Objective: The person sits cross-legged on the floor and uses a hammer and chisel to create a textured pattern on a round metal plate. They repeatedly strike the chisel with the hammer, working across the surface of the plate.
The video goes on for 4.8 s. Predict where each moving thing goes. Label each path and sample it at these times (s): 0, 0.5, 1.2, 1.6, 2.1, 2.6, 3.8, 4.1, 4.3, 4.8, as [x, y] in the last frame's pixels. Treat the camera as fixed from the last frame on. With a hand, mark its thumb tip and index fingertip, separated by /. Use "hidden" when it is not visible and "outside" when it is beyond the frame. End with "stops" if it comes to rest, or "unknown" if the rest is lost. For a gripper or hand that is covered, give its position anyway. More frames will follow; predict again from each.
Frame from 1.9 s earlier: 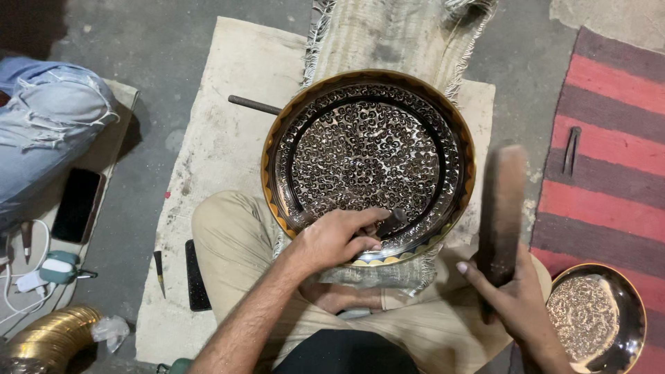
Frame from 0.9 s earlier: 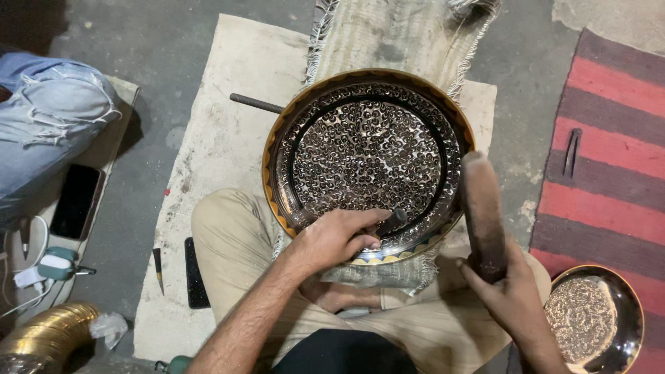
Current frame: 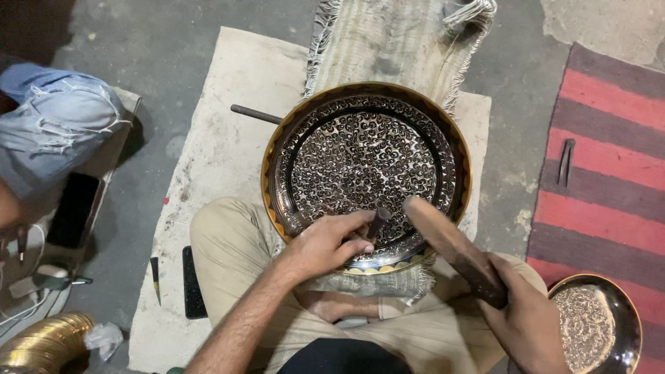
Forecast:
wooden mallet stick: [456, 252] [489, 231] [459, 240] [441, 255] [467, 253] [492, 267] [440, 245] [476, 249] [486, 248] [463, 247]
metal chisel: [376, 225] [381, 232] [384, 235] [385, 239] [387, 239] [387, 241] [376, 231] stops
left hand: [372, 248]/[376, 213] [372, 254]/[380, 223] [372, 254]/[384, 224] [372, 255]/[385, 226] [373, 258]/[388, 228] [372, 257]/[387, 230] [359, 250]/[374, 222] stops
right hand: [475, 297]/[490, 255] [451, 274]/[469, 256] [454, 283]/[462, 254] [458, 294]/[472, 260] [457, 293]/[473, 275] [457, 303]/[474, 268] [440, 290]/[457, 253] [439, 286]/[462, 254] [440, 287]/[461, 252] [442, 291]/[465, 260]

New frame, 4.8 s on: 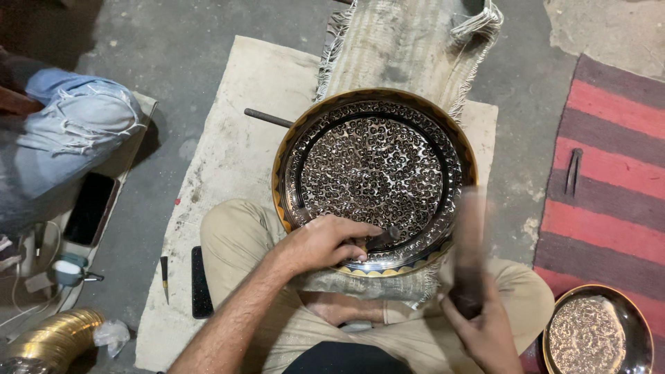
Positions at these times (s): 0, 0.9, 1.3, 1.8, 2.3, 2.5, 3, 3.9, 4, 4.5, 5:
wooden mallet stick: [469, 255] [438, 271] [431, 270] [468, 281] [461, 275] [427, 274] [484, 197] [530, 215] [475, 219] [465, 233] [449, 250]
metal chisel: [381, 239] [383, 243] [383, 245] [384, 247] [382, 247] [377, 246] [365, 221] [393, 234] [394, 234] [396, 236] [395, 240]
left hand: [364, 258]/[379, 232] [363, 259]/[381, 235] [366, 260]/[383, 238] [364, 261]/[383, 239] [363, 260]/[382, 241] [360, 260]/[379, 239] [358, 246]/[362, 215] [386, 256]/[392, 224] stops
right hand: [447, 298]/[471, 268] [436, 310]/[458, 272] [430, 309]/[458, 272] [435, 310]/[464, 278] [442, 304]/[465, 283] [446, 309]/[472, 272] [443, 239]/[469, 221] [473, 261]/[494, 243] [474, 263]/[491, 237] [476, 273]/[486, 239] [476, 289]/[489, 250]

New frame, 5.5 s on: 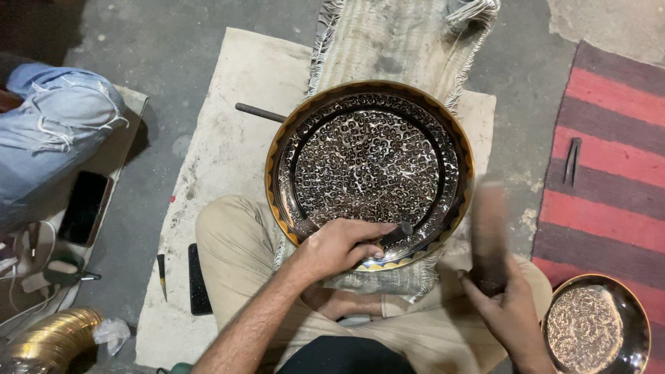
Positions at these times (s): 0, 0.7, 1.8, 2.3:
wooden mallet stick: [489, 241] [459, 264] [449, 260] [479, 263]
right hand: [468, 280]/[485, 255] [477, 305]/[495, 267] [458, 299]/[475, 265] [454, 294]/[477, 271]

